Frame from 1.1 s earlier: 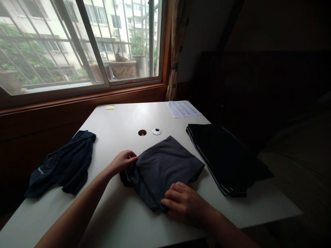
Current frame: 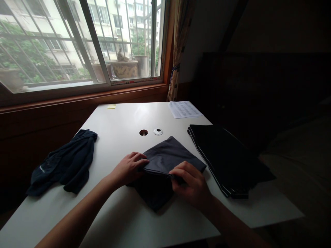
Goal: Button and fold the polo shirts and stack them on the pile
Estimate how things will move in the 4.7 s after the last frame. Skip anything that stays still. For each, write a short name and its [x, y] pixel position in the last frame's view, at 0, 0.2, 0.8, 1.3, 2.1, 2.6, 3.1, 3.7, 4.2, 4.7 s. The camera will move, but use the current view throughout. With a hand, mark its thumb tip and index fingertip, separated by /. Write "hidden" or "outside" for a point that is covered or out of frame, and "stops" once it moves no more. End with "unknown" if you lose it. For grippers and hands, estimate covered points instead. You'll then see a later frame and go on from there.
dark gray folded polo shirt: [163, 170] [162, 171] [156, 176] [154, 181] [159, 182] [160, 182] [159, 180] [158, 179] [158, 179] [155, 178]
left hand: [142, 171]/[150, 162] [139, 160]/[147, 157] [118, 166]/[128, 163] [130, 164]/[141, 161] [159, 146]/[157, 138] [167, 143]/[168, 138] [159, 137]/[161, 131] [145, 159]/[149, 149] [143, 158]/[146, 149] [139, 163]/[140, 151]
right hand: [174, 177]/[170, 175] [175, 177]/[170, 174] [145, 229]/[147, 227] [169, 172]/[164, 164] [179, 183]/[177, 165] [191, 202]/[189, 180] [192, 202]/[188, 180] [193, 198]/[188, 179] [196, 197]/[187, 190] [190, 180]/[184, 173]

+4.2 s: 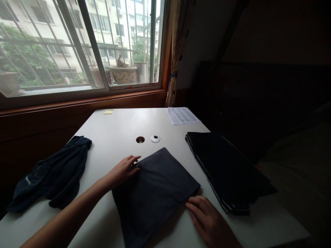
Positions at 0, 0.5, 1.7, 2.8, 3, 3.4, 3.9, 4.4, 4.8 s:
left hand: [139, 169]/[142, 158] [134, 174]/[136, 161] [132, 150]/[131, 151] [146, 157]/[148, 150] [148, 161]/[147, 151] [147, 160]/[145, 149] [145, 159]/[143, 148] [127, 150]/[128, 144] [127, 149]/[131, 148]
right hand: [194, 214]/[185, 205] [187, 193]/[182, 185] [167, 149]/[167, 149] [158, 153]/[155, 148] [152, 161]/[151, 151] [156, 158]/[158, 147] [163, 153]/[163, 146] [170, 149]/[167, 145] [170, 148]/[166, 146]

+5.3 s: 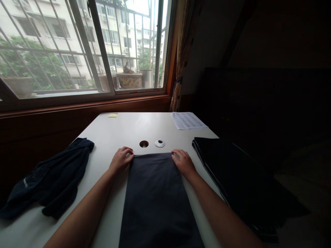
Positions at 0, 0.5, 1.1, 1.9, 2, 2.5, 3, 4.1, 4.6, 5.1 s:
left hand: [133, 155]/[133, 156] [132, 155]/[132, 156] [134, 156]/[133, 156] [135, 155]/[134, 156] [135, 155]/[133, 156] [134, 153]/[131, 153] [135, 152]/[132, 151] [136, 154]/[135, 148] [137, 162]/[137, 147] [139, 184]/[143, 164]
right hand: [174, 155]/[171, 152] [173, 156]/[171, 153] [172, 155]/[171, 153] [171, 158]/[172, 155] [171, 158]/[172, 156] [175, 152]/[177, 152] [171, 154]/[175, 149] [170, 156]/[176, 146] [170, 172]/[171, 155] [175, 187]/[168, 168]

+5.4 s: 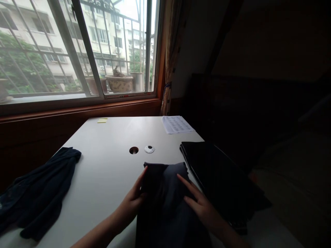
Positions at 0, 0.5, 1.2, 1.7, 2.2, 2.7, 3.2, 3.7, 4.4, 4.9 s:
dark gray folded polo shirt: [168, 205] [225, 173] [222, 173] [225, 176] [225, 176] [219, 177] [214, 176] [213, 174] [217, 177] [216, 175]
left hand: [147, 193]/[146, 169] [197, 157]/[184, 137] [211, 175]/[191, 157] [219, 188]/[202, 162] [219, 200]/[216, 182] [186, 148]/[182, 145] [186, 146]/[184, 146] [183, 141]/[182, 141] [197, 159]/[196, 150] [234, 229]/[235, 207]
right hand: [185, 195]/[179, 176] [230, 152]/[223, 138] [228, 166]/[226, 156] [242, 172]/[238, 165] unknown

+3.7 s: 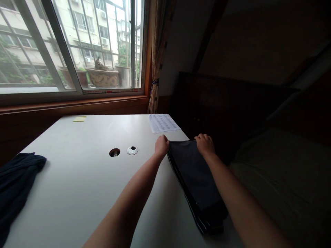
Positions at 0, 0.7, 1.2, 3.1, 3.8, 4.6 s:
dark gray folded polo shirt: [195, 174] [198, 175] [196, 174] [203, 175] stops
navy polo shirt with white collar lettering: [14, 192] [14, 192] [14, 192] outside [69, 224] [94, 224]
left hand: [167, 141]/[167, 140] [180, 159]/[179, 150] [211, 232]/[213, 207] [7, 207]/[2, 198] [79, 240]/[80, 239] [72, 204]/[74, 203]
right hand: [197, 141]/[194, 140] [199, 147]/[197, 142] [203, 168]/[200, 160] [118, 221]/[111, 213] [124, 192]/[122, 178] [131, 186]/[132, 182]

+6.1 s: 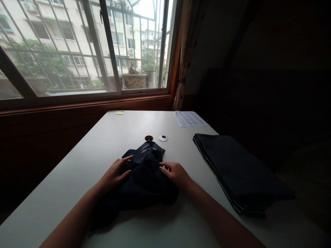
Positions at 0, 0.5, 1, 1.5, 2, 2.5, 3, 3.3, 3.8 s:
navy polo shirt with white collar lettering: [141, 183] [140, 184] [147, 183] [149, 185] [150, 186] [151, 188] stops
left hand: [130, 170]/[133, 157] [131, 170]/[134, 157] [131, 171]/[134, 156] [133, 174]/[138, 159] stops
right hand: [161, 168]/[158, 165] [158, 175]/[153, 171] [164, 162]/[161, 164] [164, 167]/[165, 153] [162, 169]/[157, 158] [164, 166]/[159, 158] [162, 168]/[159, 158] stops

